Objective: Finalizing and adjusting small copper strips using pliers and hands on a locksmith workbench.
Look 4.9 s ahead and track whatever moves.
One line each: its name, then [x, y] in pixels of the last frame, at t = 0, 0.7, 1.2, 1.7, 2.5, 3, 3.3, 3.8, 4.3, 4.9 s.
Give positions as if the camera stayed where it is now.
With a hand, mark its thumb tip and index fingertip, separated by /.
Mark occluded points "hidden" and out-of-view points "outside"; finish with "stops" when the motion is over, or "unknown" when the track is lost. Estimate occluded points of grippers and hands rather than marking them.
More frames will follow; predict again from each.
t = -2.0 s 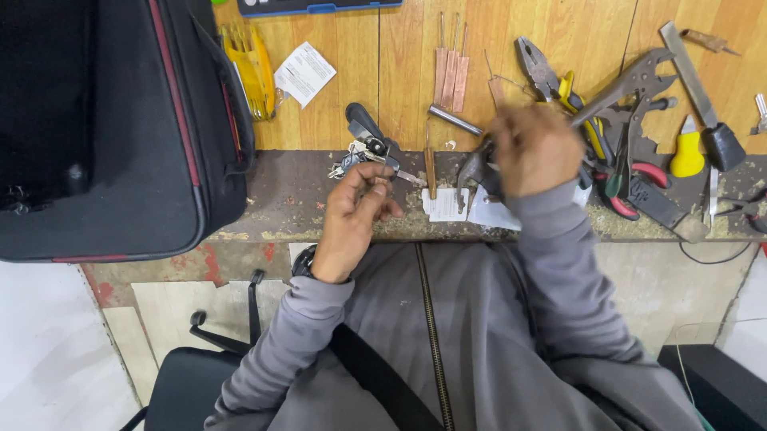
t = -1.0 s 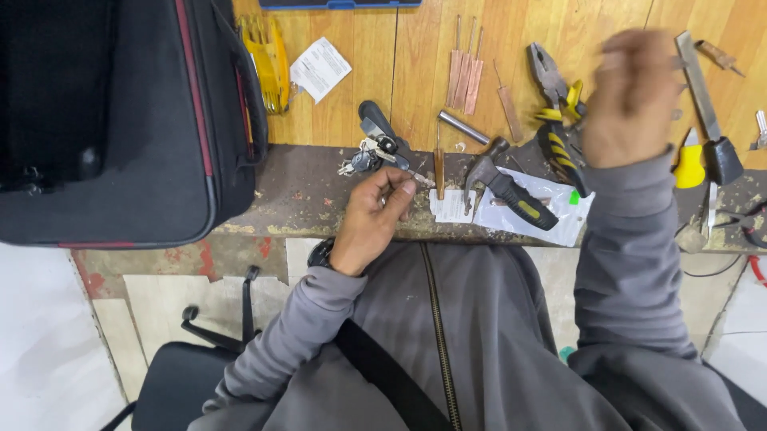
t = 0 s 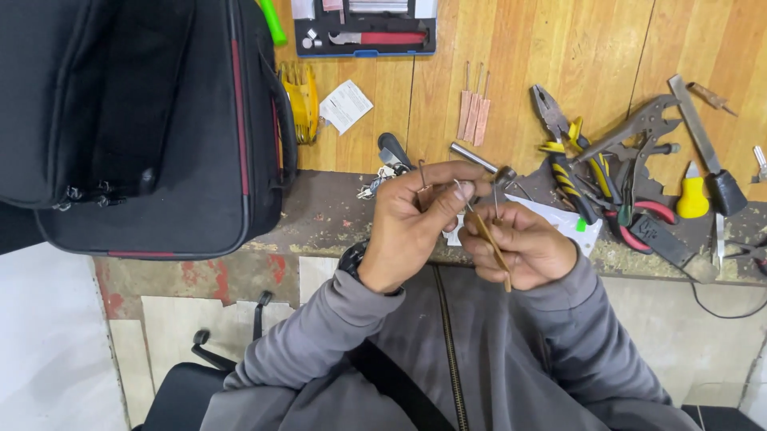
flat amber-handled pick: [493, 244] [493, 239] [452, 199] [444, 111] [445, 109] [447, 111] [447, 112] [443, 113] [436, 111] [444, 149]
flat copper-handled pick: [423, 182] [415, 195] [386, 172] [344, 178] [348, 172] [347, 174] [349, 173] [345, 173] [345, 175] [332, 179]
left hand: [471, 187]/[482, 167] [466, 198]/[473, 176] [422, 171]/[422, 159] [354, 171]/[352, 159] stops
right hand: [490, 230]/[470, 228] [495, 228]/[470, 225] [445, 182]/[439, 178] [422, 117]/[450, 136] [427, 118]/[462, 132] [427, 118]/[462, 127] [426, 119]/[464, 129] [417, 117]/[453, 127] [413, 116]/[467, 128] [429, 129]/[425, 137]

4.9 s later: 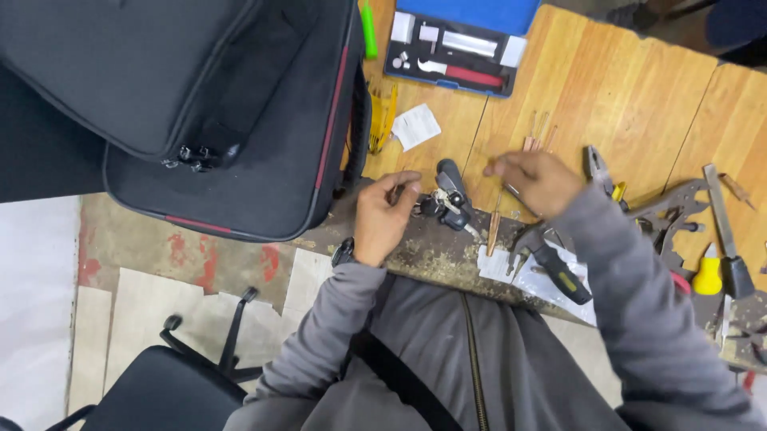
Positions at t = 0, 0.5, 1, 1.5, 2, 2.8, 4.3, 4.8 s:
flat amber-handled pick: [509, 184] [530, 232] [536, 247] [531, 242] [535, 242] hidden hidden hidden
flat copper-handled pick: [395, 192] [455, 216] [470, 231] [475, 233] [397, 177] [399, 194] stops
left hand: [418, 186]/[420, 175] [501, 224]/[501, 205] [523, 236]/[521, 215] [525, 233]/[519, 212] [426, 188]/[422, 166] [473, 199]/[491, 222] [468, 231]/[474, 249] [470, 236]/[474, 251]
right hand: [497, 164]/[487, 171] [517, 241]/[517, 223] [530, 258]/[527, 239] [535, 255]/[527, 232] [528, 249]/[529, 244] [555, 207]/[570, 186] [561, 268]/[581, 263] [644, 293]/[667, 295]

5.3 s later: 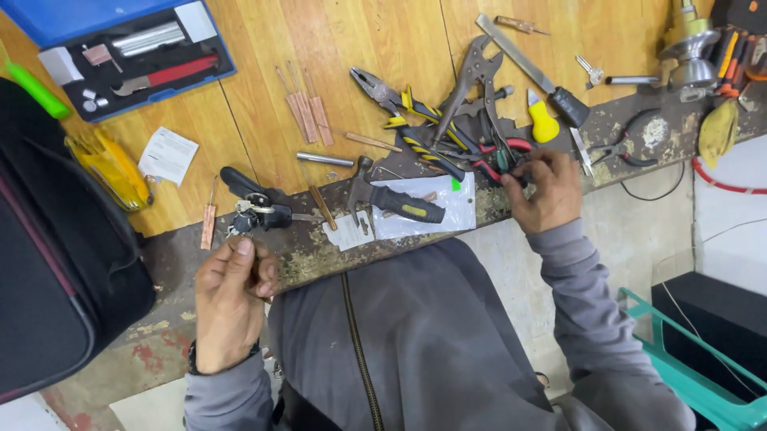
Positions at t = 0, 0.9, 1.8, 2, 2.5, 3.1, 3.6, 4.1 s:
yellow and black combination pliers: [401, 111] [401, 111] [363, 230] [350, 240] [348, 243] [347, 248] [352, 252] [351, 256]
metal locking pliers: [467, 86] [476, 82] [438, 108] stops
left hand: [247, 243]/[261, 257] [232, 247]/[249, 260] [219, 255]/[244, 258] [219, 256]/[244, 254] [223, 253]/[244, 246] [227, 253]/[237, 225] [230, 254]/[244, 234] [234, 253]/[247, 238]
right hand: [507, 177]/[520, 175] [428, 162]/[451, 129] [393, 268]/[379, 253] [381, 276]/[374, 261] [381, 273]/[368, 259] [385, 270]/[365, 272] [398, 273]/[385, 283] [399, 279]/[399, 288]

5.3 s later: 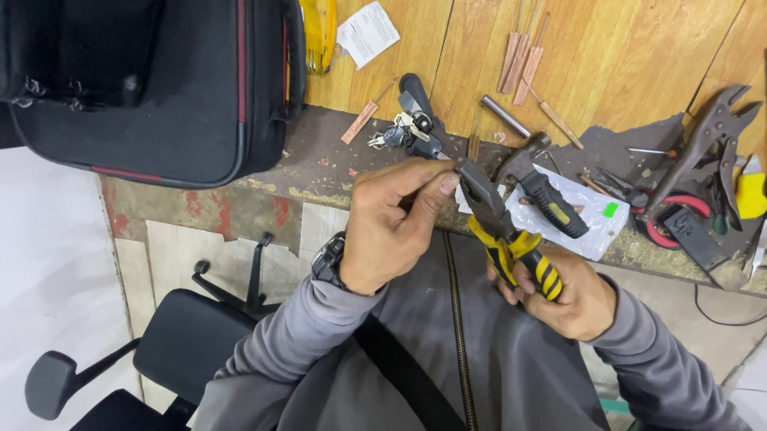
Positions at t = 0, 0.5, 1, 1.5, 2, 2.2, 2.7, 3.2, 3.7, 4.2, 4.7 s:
yellow and black combination pliers: [503, 235] [536, 196] [546, 201] [533, 217] [523, 220] [525, 212] [522, 203] [515, 218] [504, 222] [503, 225] [493, 238]
flat amber-handled pick: hidden hidden [391, 225] [405, 219] [414, 201] [394, 165] [413, 159] [429, 169] [431, 165] [434, 167] [398, 190]
left hand: [453, 175]/[468, 173] [425, 155]/[448, 136] [419, 162]/[445, 139] [422, 169]/[442, 153] [421, 177]/[440, 131] [419, 164]/[426, 127] [416, 170]/[434, 145] [426, 175]/[445, 159] [428, 169]/[445, 152] [433, 170]/[448, 156] [439, 181]/[457, 152]
right hand: [511, 290]/[521, 299] [535, 266]/[524, 238] [539, 271]/[534, 245] [531, 288]/[522, 259] [519, 287]/[512, 260] [518, 277]/[513, 255] [517, 271]/[512, 251] [514, 274]/[507, 256] [508, 276]/[500, 265] [509, 279]/[505, 273] [499, 294]/[497, 253]

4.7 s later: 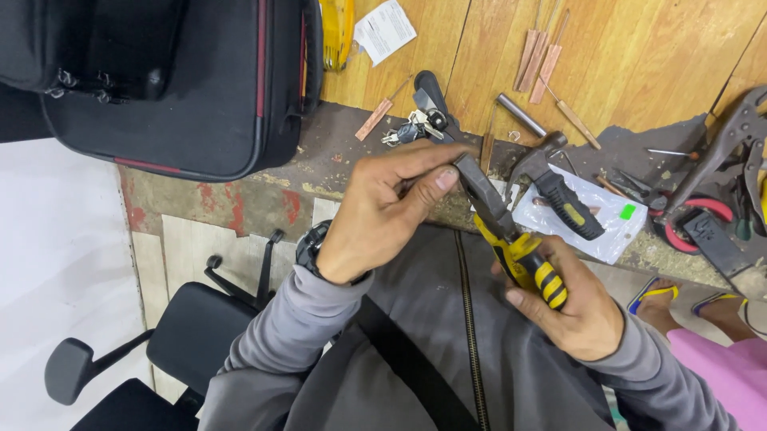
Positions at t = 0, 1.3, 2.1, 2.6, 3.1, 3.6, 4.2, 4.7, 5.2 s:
yellow and black combination pliers: [507, 235] [504, 252] [580, 175] [641, 65] [647, 80] [647, 80] [647, 80] [674, 89] [504, 314]
flat amber-handled pick: [413, 183] [408, 198] [398, 208] [405, 220] [474, 200] [496, 190] [424, 129] [359, 97] [373, 89]
left hand: [454, 175]/[473, 147] [448, 195]/[462, 181] [415, 174]/[442, 136] [420, 182]/[460, 143] [485, 161]/[492, 112] [505, 189]/[515, 137] [420, 141]/[433, 111] [376, 101]/[362, 53] [378, 94]/outside
right hand: [511, 293]/[510, 251] [507, 298]/[504, 298] [562, 242]/[574, 188] [601, 130]/[670, 72] [485, 216]/[501, 187] [502, 202]/[495, 192] [597, 129]/[638, 116] [639, 139]/[656, 155] [570, 333]/[533, 296]

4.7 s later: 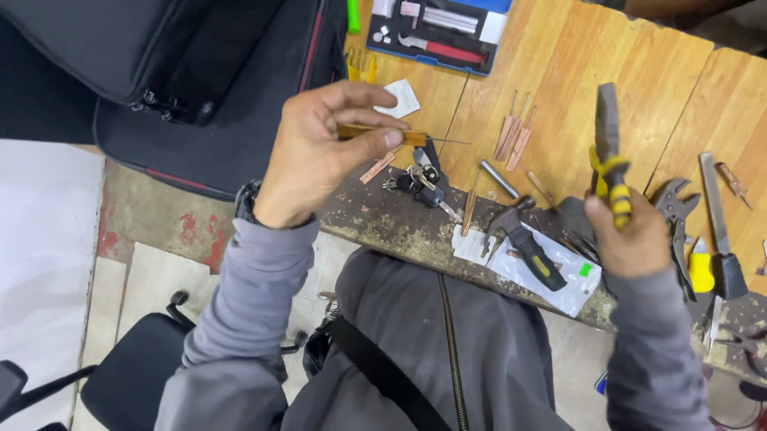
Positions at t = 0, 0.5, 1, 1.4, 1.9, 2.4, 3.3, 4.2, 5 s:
yellow and black combination pliers: [610, 162] [497, 262] [497, 262] [494, 262] [461, 260] [450, 264] [457, 265] [460, 260] [444, 260]
flat amber-handled pick: [389, 135] [405, 128] [410, 129] [413, 136] [422, 131] [421, 126] [417, 116] [423, 144] [415, 123]
left hand: [403, 139]/[396, 106] [410, 131]/[432, 59] [416, 130]/[440, 57] [418, 139]/[449, 62] [351, 41]/[374, 64] [374, 57]/[384, 94] [396, 66]/[440, 68] [411, 82]/[443, 101] [400, 63]/[435, 64]
right hand: [592, 204]/[605, 219] [539, 339]/[510, 310] [552, 339]/[524, 320] [552, 339]/[532, 322] [515, 345]/[507, 321] [503, 353]/[506, 336] [497, 349]/[506, 344] [483, 332]/[493, 326] [506, 342]/[471, 315]

